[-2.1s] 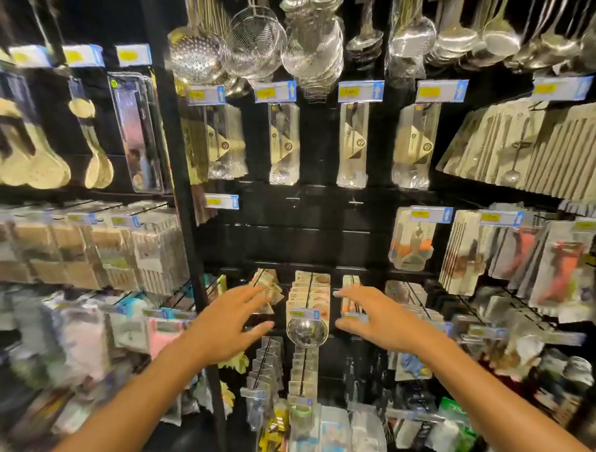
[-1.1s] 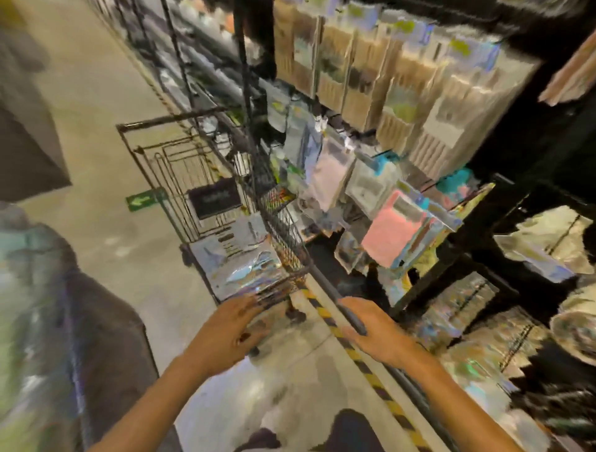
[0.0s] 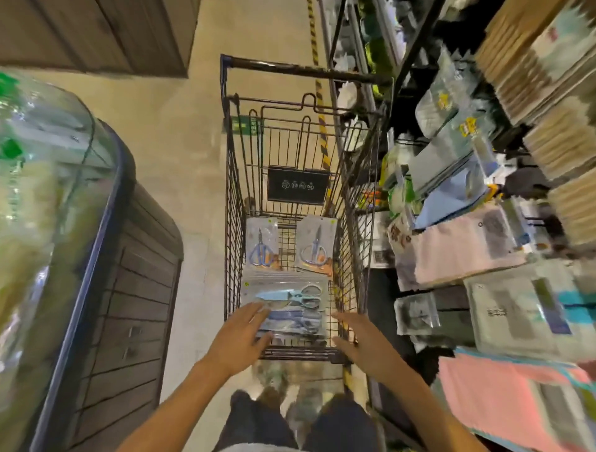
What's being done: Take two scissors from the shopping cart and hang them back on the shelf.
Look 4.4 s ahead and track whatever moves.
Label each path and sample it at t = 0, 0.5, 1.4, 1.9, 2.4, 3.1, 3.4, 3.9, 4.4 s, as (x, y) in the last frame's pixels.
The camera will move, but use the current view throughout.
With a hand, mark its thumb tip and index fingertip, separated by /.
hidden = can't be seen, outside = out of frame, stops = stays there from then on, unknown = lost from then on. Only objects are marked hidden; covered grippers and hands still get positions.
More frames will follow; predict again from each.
light blue scissors pack: (285, 295) (285, 295) (287, 292) (279, 289) (262, 287) (267, 261) (285, 233) (405, 335) outside
light blue scissors pack: hidden hidden hidden (303, 280) (294, 292) (315, 260) (363, 242) (511, 401) outside
left hand: (275, 330)/(266, 321) (274, 316)/(269, 302) (274, 315)/(270, 304) (284, 297)/(258, 274) (265, 299)/(247, 268) (268, 275)/(249, 233) (287, 250)/(258, 193) (400, 372)/(396, 274) outside
right hand: (334, 337)/(332, 313) (317, 310)/(311, 295) (302, 296)/(295, 279) (288, 306)/(295, 279) (300, 302)/(299, 277) (322, 275)/(330, 248) (370, 275)/(398, 243) outside/(589, 447) outside

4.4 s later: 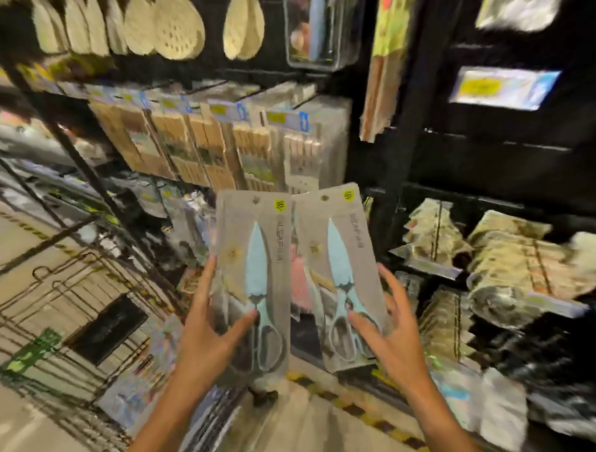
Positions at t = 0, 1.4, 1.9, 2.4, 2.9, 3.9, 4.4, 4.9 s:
light blue scissors pack: (254, 284) outside outside outside outside outside outside outside
light blue scissors pack: (340, 278) outside outside outside outside outside outside outside
left hand: (259, 308)/(214, 250) outside outside outside outside outside outside outside
right hand: (351, 315)/(378, 268) outside outside outside outside outside outside outside

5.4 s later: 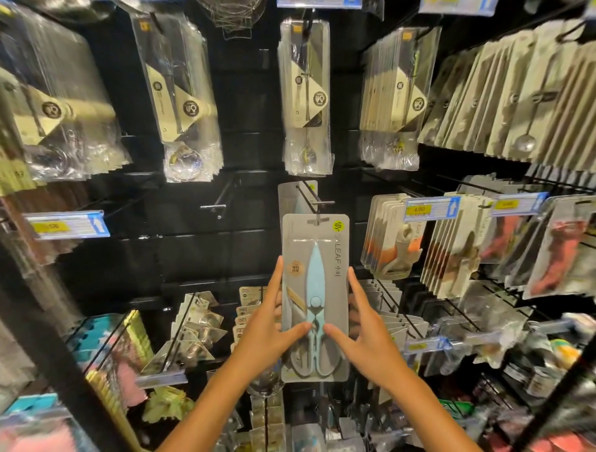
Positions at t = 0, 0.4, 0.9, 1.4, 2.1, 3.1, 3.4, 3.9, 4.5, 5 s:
light blue scissors pack: (316, 297) (322, 289) (316, 250) (310, 232) (306, 232) hidden hidden hidden hidden hidden
left hand: (315, 326)/(280, 257) (321, 312)/(284, 247) (316, 269)/(288, 224) (309, 249)/(279, 221) (244, 370)/(237, 336) unknown
right hand: (323, 324)/(352, 265) (332, 311)/(353, 254) (305, 274)/(336, 225) (299, 257)/(320, 221) (286, 356)/(271, 329) outside outside outside outside outside

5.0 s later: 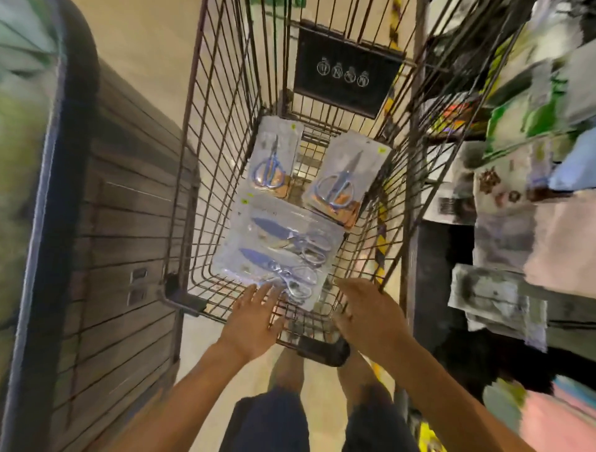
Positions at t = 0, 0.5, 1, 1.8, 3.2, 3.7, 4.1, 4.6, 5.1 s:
dark blue scissors pack: (271, 270) (271, 270) (269, 270) (255, 253) (142, 282) hidden hidden hidden hidden
dark blue scissors pack: (284, 236) (284, 236) (290, 240) (304, 246) (381, 249) outside hidden hidden hidden
black wire shopping cart: (312, 158) (318, 144) stops
left hand: (284, 316)/(279, 287) (291, 312)/(291, 288) (273, 283)/(270, 265) (261, 274)/(233, 233) (187, 289)/(76, 145) unknown
right hand: (335, 304)/(336, 273) (298, 263)/(301, 229) (305, 260)/(306, 227) (294, 286)/(292, 262) (399, 301)/(471, 207) unknown

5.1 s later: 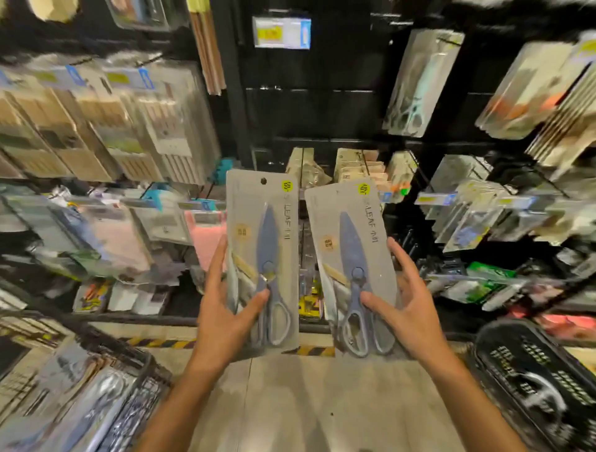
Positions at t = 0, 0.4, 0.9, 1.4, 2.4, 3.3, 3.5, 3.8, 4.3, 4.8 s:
dark blue scissors pack: (264, 264) (338, 230) (373, 184) (378, 147) (382, 121) (384, 102) (387, 99) (389, 101) (402, 115) (411, 140)
dark blue scissors pack: (354, 268) (462, 238) (502, 183) (476, 142) (468, 118) (435, 97) (433, 96) (434, 96) (473, 31) (473, 31)
left hand: (267, 290)/(227, 237) (367, 255)/(331, 198) (413, 201)/(384, 143) (399, 154)/(377, 97) (413, 127)/(392, 73) (421, 104)/(399, 46) (424, 102)/(402, 43) (423, 104)/(405, 43) (434, 119)/(412, 68) (437, 149)/(415, 96)
right hand: (363, 295)/(389, 241) (462, 261)/(492, 208) (500, 207)/(535, 157) (478, 163)/(515, 122) (468, 135)/(498, 98) (429, 114)/(465, 81) (429, 111)/(464, 79) (427, 121)/(461, 85) (454, 122)/(476, 83) (454, 147)/(475, 106)

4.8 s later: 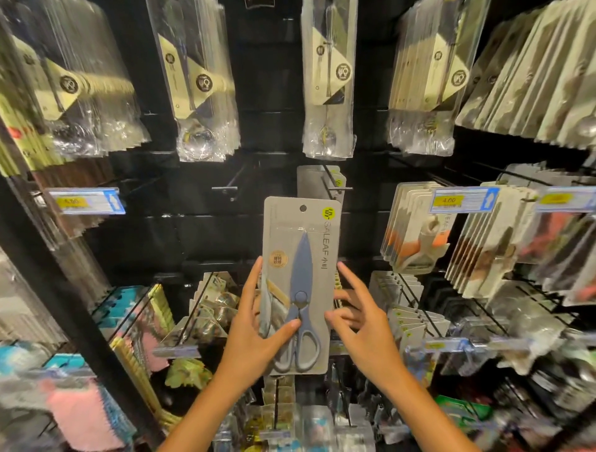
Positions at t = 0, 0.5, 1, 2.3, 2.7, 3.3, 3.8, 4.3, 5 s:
dark blue scissors pack: (299, 285) (328, 278) (330, 277) (317, 223) (317, 223) (317, 223) hidden hidden hidden
left hand: (301, 321)/(262, 258) (328, 311)/(291, 246) (336, 305)/(298, 243) (309, 256)/(291, 221) (274, 325)/(275, 291) outside unknown
right hand: (329, 312)/(341, 264) (356, 303)/(367, 259) (363, 291)/(370, 254) (331, 258)/(345, 228) (315, 308)/(305, 285) outside outside outside outside

